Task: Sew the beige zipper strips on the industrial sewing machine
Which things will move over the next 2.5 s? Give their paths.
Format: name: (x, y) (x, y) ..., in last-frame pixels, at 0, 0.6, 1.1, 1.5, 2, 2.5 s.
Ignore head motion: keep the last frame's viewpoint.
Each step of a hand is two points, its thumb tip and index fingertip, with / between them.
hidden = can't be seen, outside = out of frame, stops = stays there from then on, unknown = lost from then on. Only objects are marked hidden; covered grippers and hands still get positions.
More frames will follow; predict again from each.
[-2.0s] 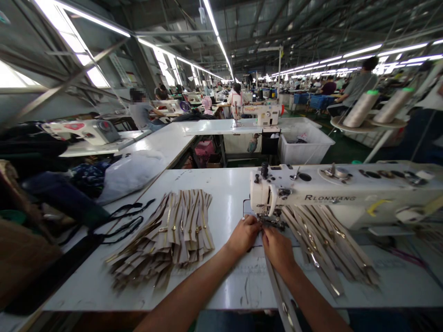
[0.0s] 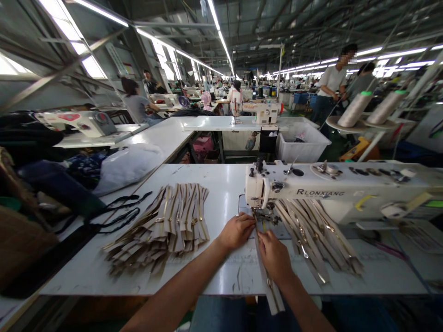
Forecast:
beige zipper strip: (264, 263) (256, 247) (255, 243) (252, 241) (250, 239) (240, 227)
left hand: (253, 226)/(259, 224) (252, 225)/(256, 223) (252, 223)/(257, 221) (251, 222)/(257, 219) (250, 221)/(256, 220) (235, 238)/(241, 226)
right hand: (263, 239)/(257, 235) (258, 225)/(255, 220) (257, 226)/(254, 219) (257, 227)/(253, 219) (257, 226)/(252, 217) (247, 229)/(240, 220)

